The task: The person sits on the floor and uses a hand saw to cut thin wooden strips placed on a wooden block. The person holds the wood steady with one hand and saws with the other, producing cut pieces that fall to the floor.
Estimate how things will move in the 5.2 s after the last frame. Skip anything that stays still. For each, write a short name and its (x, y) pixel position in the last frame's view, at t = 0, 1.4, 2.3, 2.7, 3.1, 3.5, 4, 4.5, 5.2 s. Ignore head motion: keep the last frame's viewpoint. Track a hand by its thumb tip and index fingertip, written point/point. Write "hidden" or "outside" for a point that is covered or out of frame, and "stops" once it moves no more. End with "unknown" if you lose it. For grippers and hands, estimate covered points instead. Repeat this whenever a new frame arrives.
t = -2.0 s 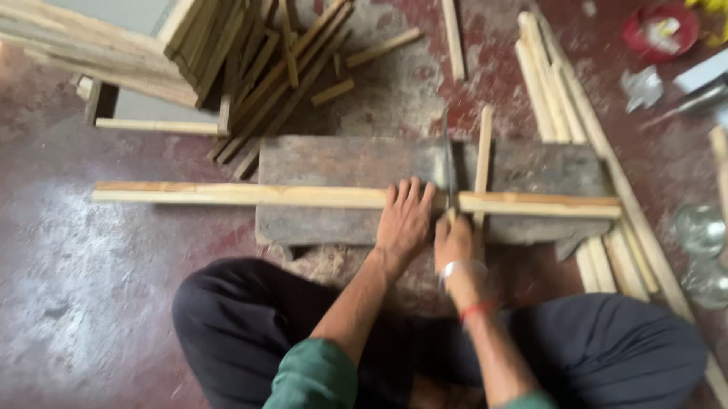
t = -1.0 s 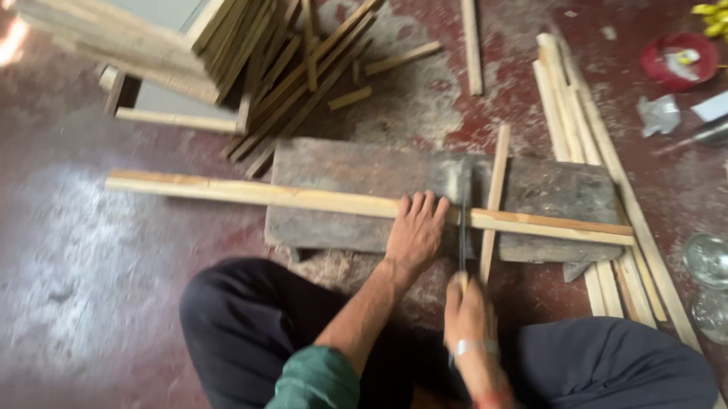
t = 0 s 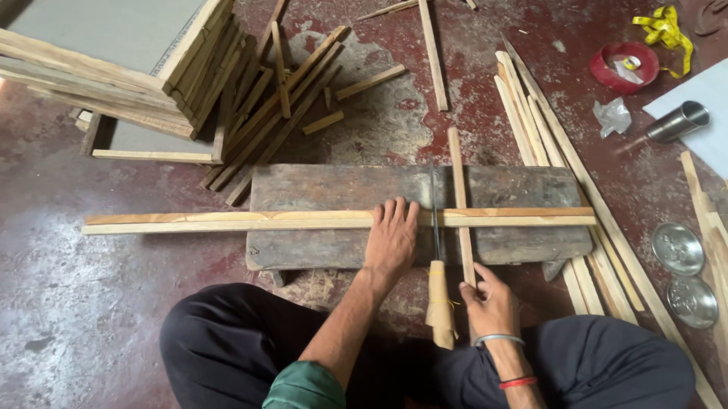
hand saw with wooden handle: (437, 256) (441, 246) (442, 227) (442, 218) (436, 205) (436, 205) (439, 260) (437, 230) (441, 267)
long orange-brown wooden strip: (340, 215) (348, 213) (356, 208) (359, 209) (357, 205) (361, 205) (363, 220) (363, 209) (361, 218)
long pale wooden strip: (339, 224) (347, 222) (356, 216) (359, 218) (357, 214) (361, 214) (364, 229) (364, 218) (361, 228)
short wooden stick: (462, 208) (477, 213) stops
right hand: (464, 286)/(475, 267) (431, 269)/(445, 257) (432, 256)/(443, 248) (433, 250)/(442, 244) (432, 241)/(439, 240) (430, 248)/(438, 241) (432, 268)/(442, 256) (430, 259)/(435, 257) (432, 275)/(446, 260)

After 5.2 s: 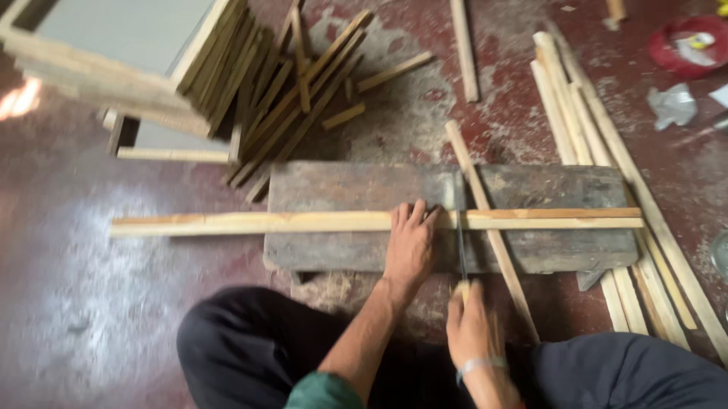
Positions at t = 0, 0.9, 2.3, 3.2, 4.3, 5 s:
hand saw with wooden handle: (463, 267) (457, 213) (457, 276) (463, 233) (463, 238) (459, 256)
right hand: (452, 276)/(468, 260) (450, 256)/(460, 249) (448, 284)/(458, 275) (448, 266)/(459, 254) (450, 269)/(461, 253) (449, 276)/(464, 262)

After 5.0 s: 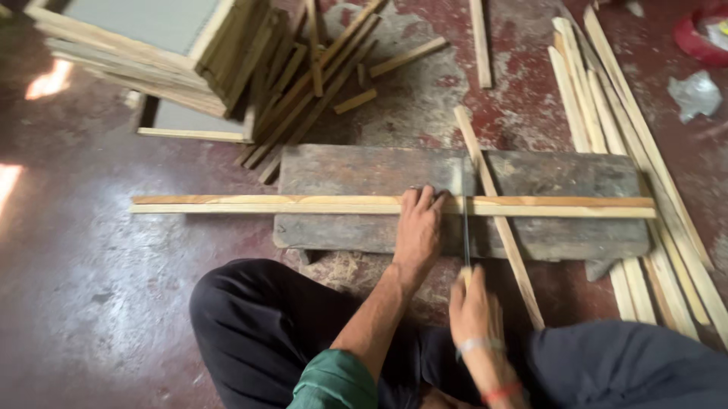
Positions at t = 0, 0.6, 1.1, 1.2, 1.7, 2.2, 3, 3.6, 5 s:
hand saw with wooden handle: (466, 253) (465, 280) (461, 208) (464, 253) (470, 242) (457, 203) (462, 286) (457, 218) (462, 246)
long orange-brown wooden strip: (392, 200) (383, 222) (386, 201) (385, 218) (396, 206) (377, 194) (385, 222) (384, 201) (394, 210)
long pale wooden strip: (392, 209) (383, 231) (386, 210) (385, 227) (396, 216) (377, 204) (385, 231) (383, 211) (394, 219)
left hand: (434, 221)/(442, 191) (434, 220)/(441, 193) (437, 234)/(442, 207) (434, 235)/(443, 204) (434, 228)/(444, 202) (436, 224)/(440, 200) (430, 226)/(437, 198) (433, 231)/(436, 204) (437, 237)/(435, 206)
right hand: (455, 273)/(471, 259) (453, 279)/(465, 259) (453, 265)/(464, 253) (454, 276)/(467, 259) (455, 269)/(469, 255) (447, 249)/(455, 238) (452, 284)/(468, 265) (449, 255)/(458, 246) (446, 275)/(455, 266)

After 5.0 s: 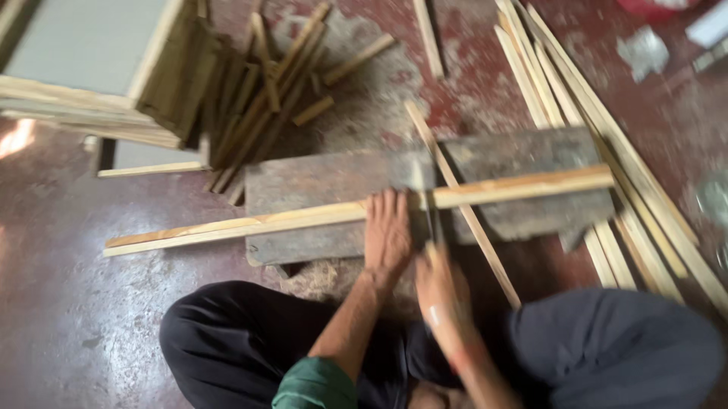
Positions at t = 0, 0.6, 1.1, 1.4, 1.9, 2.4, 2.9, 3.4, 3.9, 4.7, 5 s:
hand saw with wooden handle: (432, 229) (432, 264) (429, 238) (427, 239) (422, 212) (427, 262) (420, 207) (426, 244) (423, 224) (417, 190) (429, 219)
long orange-brown wooden strip: (358, 206) (357, 214) (353, 201) (347, 202) (354, 195) (348, 210) (348, 201) (354, 213) (348, 192) (349, 187) (353, 190)
long pale wooden strip: (359, 215) (358, 223) (355, 210) (349, 210) (356, 204) (349, 218) (349, 209) (355, 221) (348, 202) (351, 195) (354, 198)
left hand: (405, 225)/(398, 194) (402, 219)/(395, 186) (393, 177)/(386, 185) (372, 161)/(370, 177) (377, 162)/(375, 187) (379, 167)/(374, 186) (379, 169)/(373, 187) (381, 168)/(375, 187) (383, 166)/(376, 182) (383, 160)/(376, 173) (378, 159)/(374, 175)
right hand: (420, 262)/(429, 250) (421, 280)/(443, 258) (424, 265)/(432, 257) (422, 261)/(433, 258) (434, 246)/(456, 242) (436, 276)/(450, 262) (434, 247)/(454, 244) (434, 257)/(452, 249) (435, 249)/(448, 246) (429, 243)/(442, 219) (438, 236)/(457, 232)

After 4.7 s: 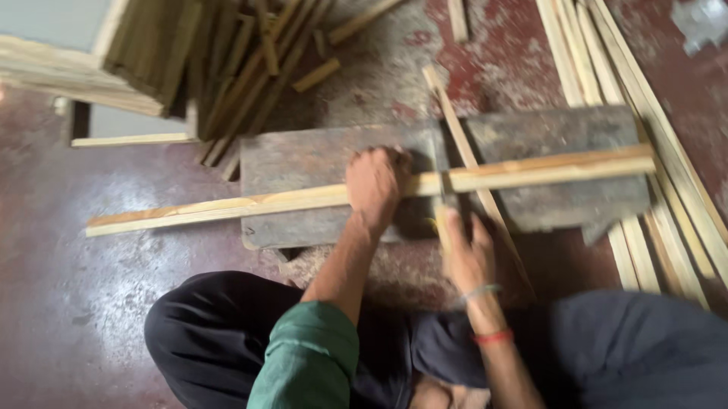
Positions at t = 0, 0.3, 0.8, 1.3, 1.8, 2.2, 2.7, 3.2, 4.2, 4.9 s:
hand saw with wooden handle: (442, 195) (452, 228) (440, 213) (460, 269) (449, 207) (447, 236) (446, 227) (458, 253) (460, 261) (459, 261)
long orange-brown wooden strip: (370, 187) (374, 190) (362, 200) (381, 214) (375, 201) (370, 201) (375, 200) (379, 190) (347, 203) (345, 203)
long pale wooden strip: (371, 197) (374, 200) (362, 210) (381, 224) (376, 211) (371, 212) (376, 210) (380, 201) (348, 214) (338, 217)
left hand: (410, 161)/(401, 174) (406, 160)/(398, 176) (408, 161)/(398, 171) (415, 177)/(404, 186) (410, 174)/(402, 192) (407, 166)/(399, 178) (409, 163)/(400, 178) (407, 157)/(396, 172) (408, 235)/(415, 204) (409, 233)/(416, 202)
right hand: (450, 256)/(466, 230) (461, 251)/(480, 245) (455, 246)/(464, 232) (463, 277)/(483, 270) (460, 258)/(475, 259) (458, 259)/(477, 250) (456, 257)/(469, 250) (469, 281)/(489, 274) (455, 296)/(473, 292) (455, 294)/(476, 289)

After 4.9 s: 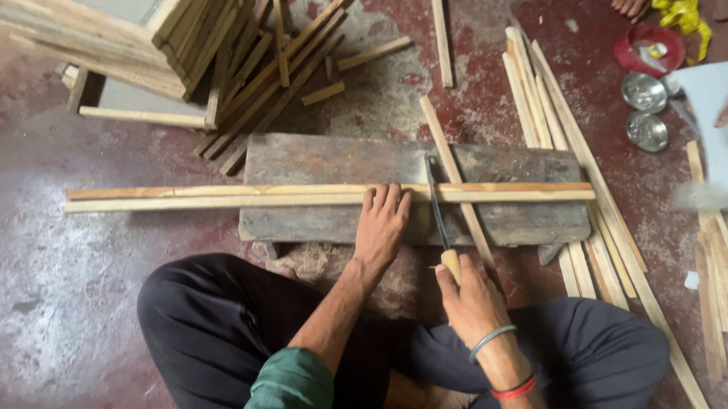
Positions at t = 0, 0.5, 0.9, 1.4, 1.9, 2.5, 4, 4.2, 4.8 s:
hand saw with wooden handle: (444, 239) (445, 239) (444, 238) (443, 239) (446, 236) (439, 194) (439, 202) (435, 196) (436, 179)
long orange-brown wooden strip: (330, 189) (330, 189) (330, 189) (330, 189) (351, 181) (340, 181) (352, 185) (347, 187) (344, 181)
long pale wooden strip: (330, 200) (334, 231) (357, 250) (359, 273) (354, 268) stops
left hand: (394, 221)/(404, 191) (390, 233)/(399, 210) (384, 262)/(404, 241) (380, 278)/(400, 268) (405, 206)/(398, 179) (405, 187)/(407, 171) (402, 189)/(408, 169) stops
right hand: (440, 265)/(454, 265) (438, 262)/(450, 272) (441, 264)/(451, 266) (436, 262)/(456, 253) (438, 259)/(452, 260) (433, 215)/(442, 221) (432, 212)/(436, 213) (432, 211)/(434, 217) (431, 202)/(435, 208)

